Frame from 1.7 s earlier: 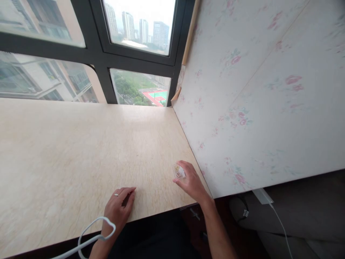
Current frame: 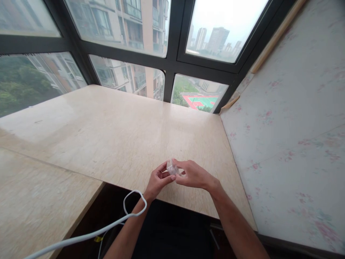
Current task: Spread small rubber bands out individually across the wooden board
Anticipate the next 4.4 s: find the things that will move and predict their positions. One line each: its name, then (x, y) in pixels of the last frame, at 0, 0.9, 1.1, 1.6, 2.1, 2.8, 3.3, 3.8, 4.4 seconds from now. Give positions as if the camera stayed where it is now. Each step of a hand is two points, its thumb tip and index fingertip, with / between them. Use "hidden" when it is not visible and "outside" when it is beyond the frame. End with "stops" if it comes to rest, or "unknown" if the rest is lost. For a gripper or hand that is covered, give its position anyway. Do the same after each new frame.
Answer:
clear plastic box with white label: (172, 169) (164, 166) (155, 161) (131, 148) (105, 133) (113, 128) (185, 154) (215, 173) (218, 175)
clear plastic lid with torn sticker: (174, 167) (185, 156) (200, 161) (213, 171) (212, 170) (211, 168) (223, 165) (232, 166) (230, 169)
bunch of small colored rubber bands: (172, 169) (164, 166) (156, 161) (131, 148) (111, 137) (113, 137) stops
left hand: (175, 177)/(173, 161) (157, 166)/(165, 158) (147, 159)/(158, 155) (125, 144)/(133, 142) (110, 128)/(105, 130) (110, 123)/(113, 123) (187, 159)/(182, 147) (221, 184)/(215, 164) (218, 186)/(215, 165)
right hand: (174, 176)/(169, 164) (187, 163)/(182, 151) (195, 162)/(197, 153) (209, 171)/(211, 162) (208, 173)/(210, 163) (208, 172)/(211, 163) (221, 165)/(222, 160) (231, 164)/(232, 160) (226, 166)/(231, 160)

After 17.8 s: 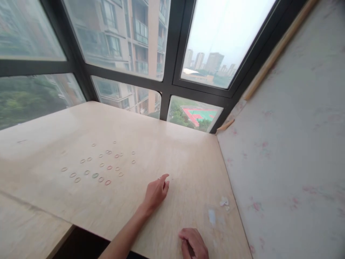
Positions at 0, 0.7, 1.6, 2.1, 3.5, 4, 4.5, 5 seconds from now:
small rubber band: hidden hidden (144, 171) (144, 171) (144, 171) (144, 171) (144, 171) (151, 184)
left hand: (167, 182)/(167, 176) (159, 178)/(160, 174) (143, 197)/(148, 188) (156, 218)/(162, 215) (156, 211)/(161, 212) (155, 216)/(160, 217) (151, 217)/(159, 216) (150, 218)/(158, 218)
right hand: (187, 237)/(180, 238) (188, 240)/(181, 239) (184, 237)/(181, 236) (187, 235)/(183, 233) (187, 235)/(182, 236) (175, 245)/(169, 243) (144, 182)/(143, 176) (151, 189)/(152, 188)

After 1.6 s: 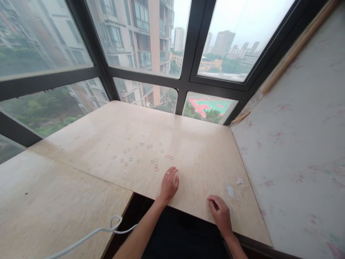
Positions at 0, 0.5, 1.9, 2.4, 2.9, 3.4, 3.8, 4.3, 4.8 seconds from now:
small rubber band: (172, 158) (172, 158) (172, 158) (172, 158) (172, 158) (179, 167) (203, 177) (235, 185) hidden
left hand: (177, 175)/(179, 169) (189, 189)/(193, 187) (187, 184)/(191, 185) (187, 187)/(191, 188) (184, 188)/(191, 187) (183, 189)/(190, 189) (184, 187)/(190, 188) (187, 185)/(190, 187) (186, 184)/(189, 184)
right hand: (211, 200)/(208, 200) (213, 199)/(209, 199) (213, 199)/(209, 200) (205, 204)/(200, 203) (176, 165)/(173, 160) (180, 170)/(181, 169) (203, 181)/(202, 179) (235, 182)/(235, 184) (228, 195)/(225, 198)

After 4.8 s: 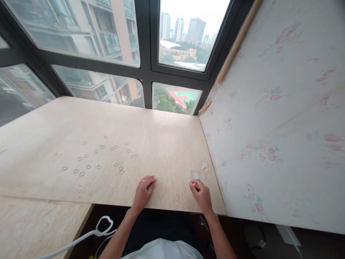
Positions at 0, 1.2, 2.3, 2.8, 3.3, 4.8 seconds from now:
small rubber band: (129, 151) (129, 152) (151, 151) (194, 169) hidden hidden
left hand: (153, 182)/(157, 182) (128, 152)/(128, 155) (150, 152)/(150, 152) (194, 171)/(194, 172) (181, 168)/(182, 169) unknown
right hand: (191, 183)/(190, 186) (181, 192)/(181, 192) (182, 192)/(180, 193) (183, 193)/(180, 193) (183, 194)/(180, 195) (84, 172)/(82, 169)

